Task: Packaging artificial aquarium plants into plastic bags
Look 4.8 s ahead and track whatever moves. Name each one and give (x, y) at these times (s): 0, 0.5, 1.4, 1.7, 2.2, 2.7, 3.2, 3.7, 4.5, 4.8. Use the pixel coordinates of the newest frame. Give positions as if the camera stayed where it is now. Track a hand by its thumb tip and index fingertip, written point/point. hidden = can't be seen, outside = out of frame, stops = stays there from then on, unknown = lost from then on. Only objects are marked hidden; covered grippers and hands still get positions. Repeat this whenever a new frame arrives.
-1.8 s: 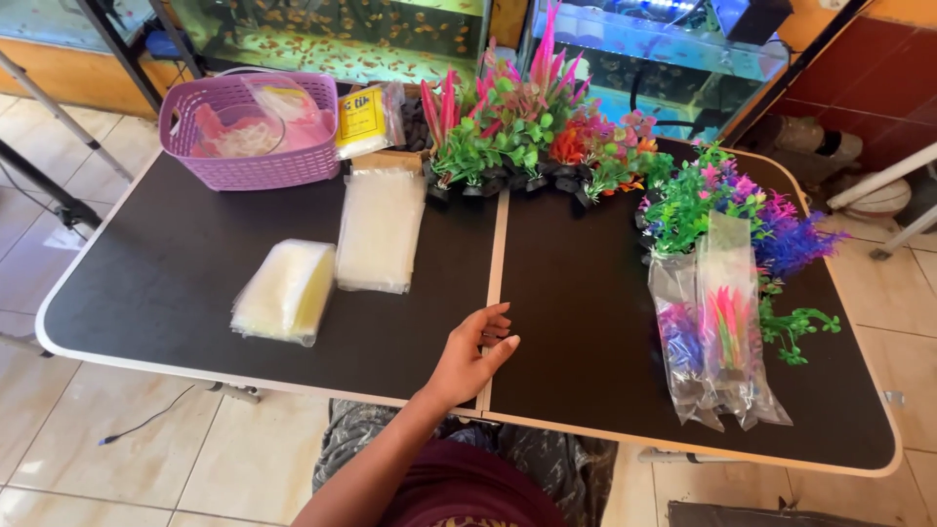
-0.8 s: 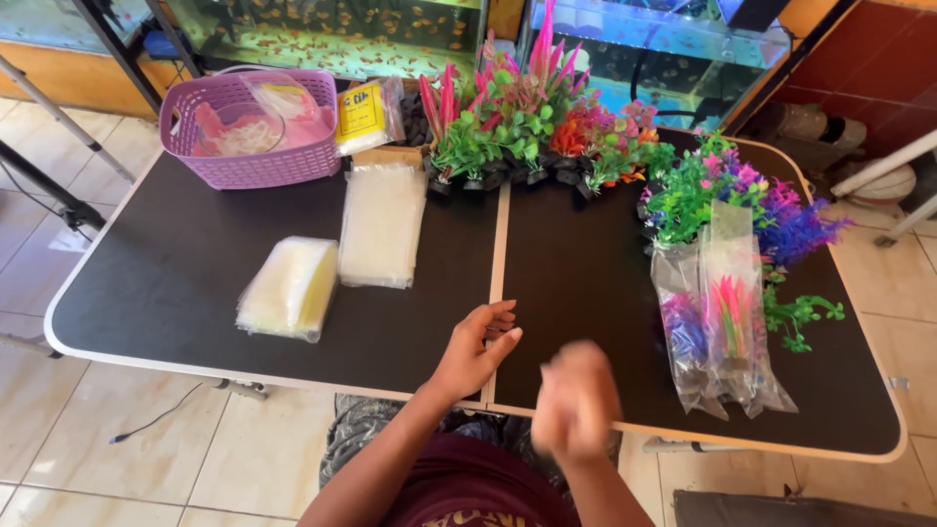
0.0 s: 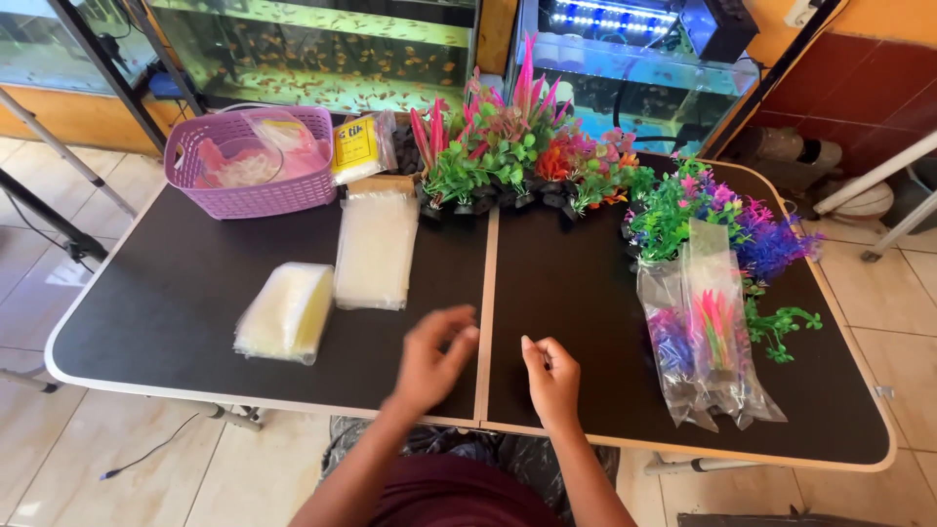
clear plastic bag: hidden (285, 305) (442, 311) (490, 340) (495, 311) (499, 324) (481, 321) (485, 322) (503, 302) (506, 300)
left hand: (475, 332)/(472, 311) (332, 286)/(301, 268) (415, 293)/(434, 283) (464, 308)/(482, 299) (454, 303)/(466, 275) (486, 334)/(478, 298) (471, 302)/(442, 247) (473, 314)/(437, 268) (501, 366)/(499, 353) (492, 353)/(492, 350)
right hand: (525, 340)/(524, 359) (519, 346)/(519, 362) (509, 357)/(522, 328) (489, 373)/(491, 354) (508, 358)/(510, 341) (511, 354)/(499, 339) (508, 363)/(498, 344) (515, 351)/(518, 326) (509, 351)/(511, 334) (492, 361)/(503, 335)

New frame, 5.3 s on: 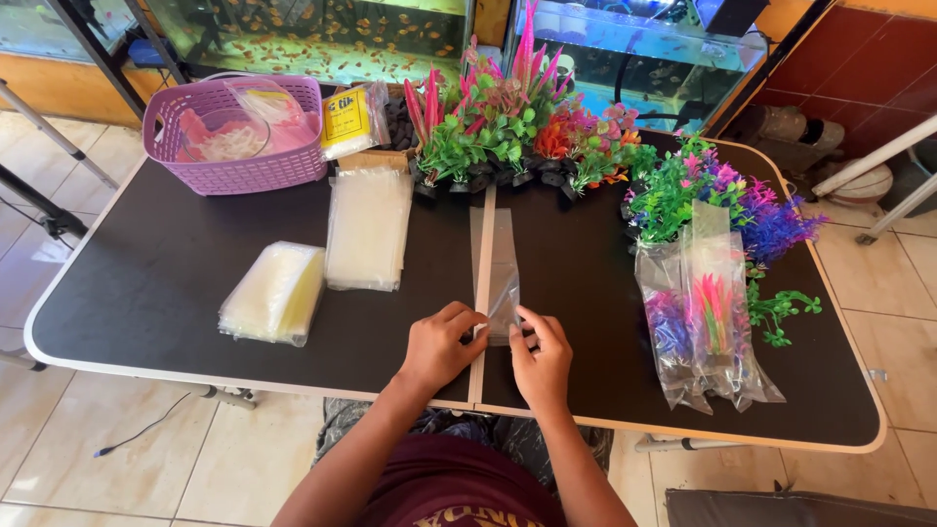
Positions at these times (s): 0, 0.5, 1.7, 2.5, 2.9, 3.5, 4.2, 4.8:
clear plastic bag: (495, 275) (487, 274) (476, 276) (465, 292) (462, 298) (463, 309) (467, 291) (472, 279)
left hand: (486, 328)/(484, 324) (481, 333)/(480, 340) (504, 340)/(493, 335) (495, 319)/(498, 306) (475, 301)/(481, 294) (453, 283)/(456, 274) (460, 246)/(466, 231) (462, 226)/(458, 221)
right hand: (516, 328)/(519, 309) (508, 330)/(517, 316) (502, 336)/(510, 301) (506, 344)/(491, 325) (501, 355)/(482, 322) (488, 352)/(487, 320) (490, 344)/(499, 310) (495, 342)/(501, 310)

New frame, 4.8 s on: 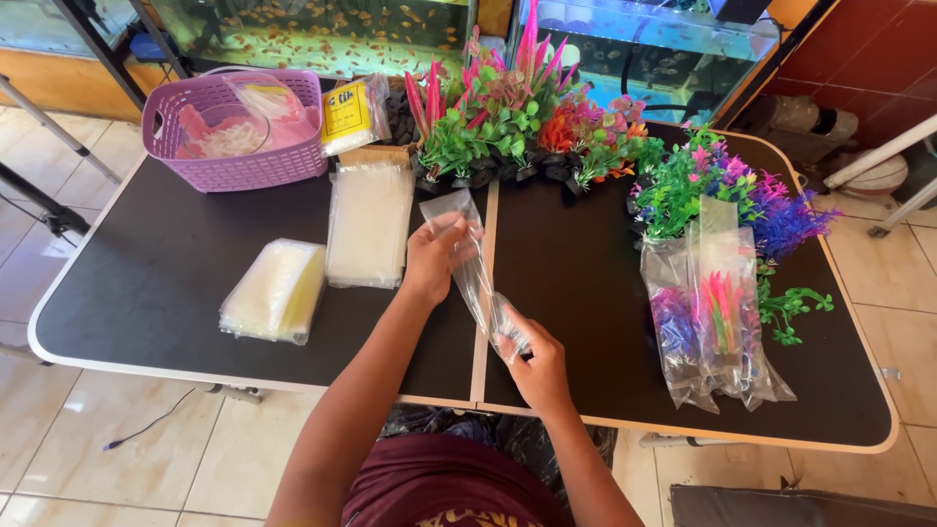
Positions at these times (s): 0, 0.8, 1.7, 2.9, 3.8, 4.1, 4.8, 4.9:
clear plastic bag: (473, 275) (478, 276) (486, 267) (484, 271) (495, 270) (506, 279) stops
left hand: (463, 221)/(459, 216) (433, 208)/(444, 211) (427, 205)/(423, 189) (492, 338)/(504, 304) (482, 340)/(500, 318) (485, 343)/(503, 321) (492, 338)/(502, 321) (493, 338)/(502, 320)
right hand: (497, 339)/(503, 306) (508, 334)/(521, 303) (528, 334)/(537, 304) (504, 338)/(495, 321) (514, 340)/(504, 329) (572, 271)/(591, 253) (594, 248)/(626, 239) (595, 250)/(620, 242)

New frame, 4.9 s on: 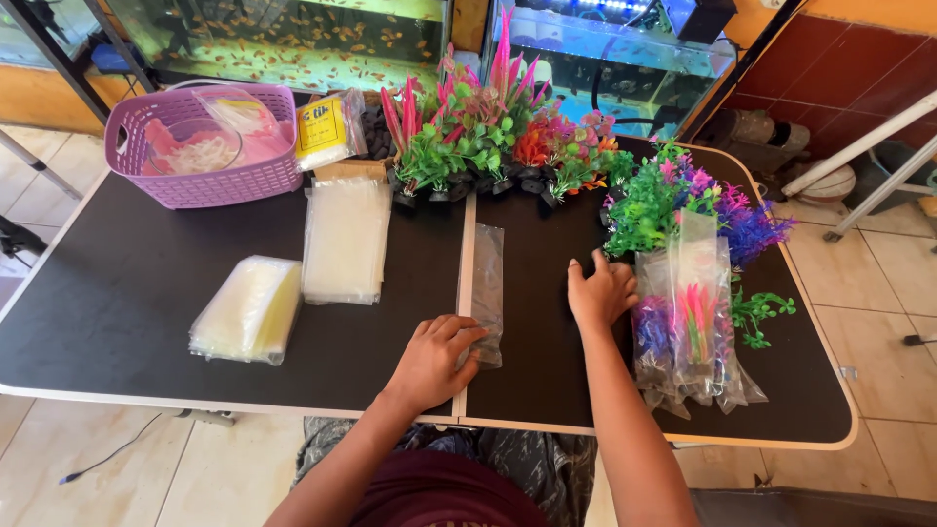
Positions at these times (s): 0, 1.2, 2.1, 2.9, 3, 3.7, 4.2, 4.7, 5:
clear plastic bag: (485, 293) (478, 289) (481, 271) (478, 281) (477, 280) (476, 285) (479, 289) stops
green artificial plant with pink flower: (634, 224) (614, 240) (493, 320) (494, 322) (493, 321) (495, 325) (492, 338) (483, 344) (487, 357)
right hand: (572, 263)/(596, 255) (558, 268)/(581, 254) (482, 362)/(492, 355) (490, 351)/(489, 345) (493, 349)/(491, 347) (494, 349)/(497, 342) (492, 352)/(495, 343) stops

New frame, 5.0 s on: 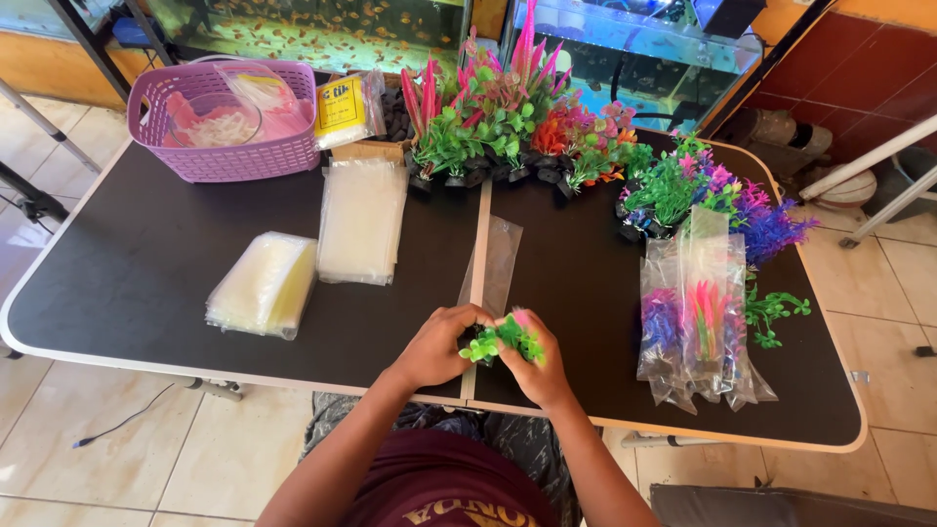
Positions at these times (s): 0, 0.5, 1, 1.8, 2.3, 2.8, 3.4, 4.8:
green artificial plant with pink flower: (501, 340) (505, 331) (505, 330) (495, 329) (490, 320) stops
left hand: (481, 354)/(492, 328) (483, 347)/(490, 333) (499, 358)/(504, 321) (487, 337)/(484, 329) (485, 332)/(485, 317) (490, 334)/(486, 327) (491, 337)/(486, 330) (473, 339)/(491, 304)
right hand: (500, 343)/(500, 325) (510, 333)/(509, 324) (507, 334)/(514, 320) (498, 339)/(503, 318) (512, 330)/(516, 305) (498, 336)/(507, 313) (506, 329)/(523, 308) (510, 325)/(529, 304)

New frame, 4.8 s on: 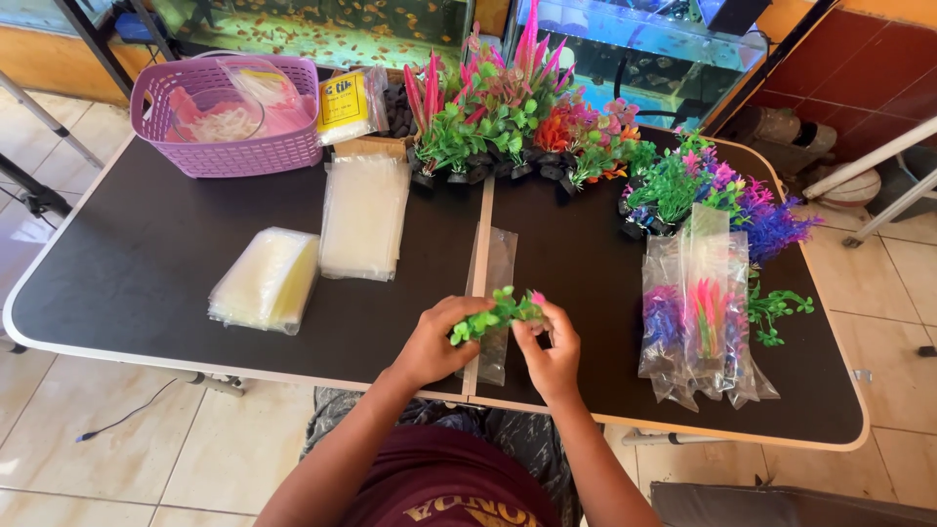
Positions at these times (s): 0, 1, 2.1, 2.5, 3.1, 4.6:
right hand: (511, 321)/(530, 300) (464, 370)/(497, 329) (515, 325)/(527, 324) (527, 321)/(535, 324) (535, 318)/(537, 321) (486, 348)/(467, 346)

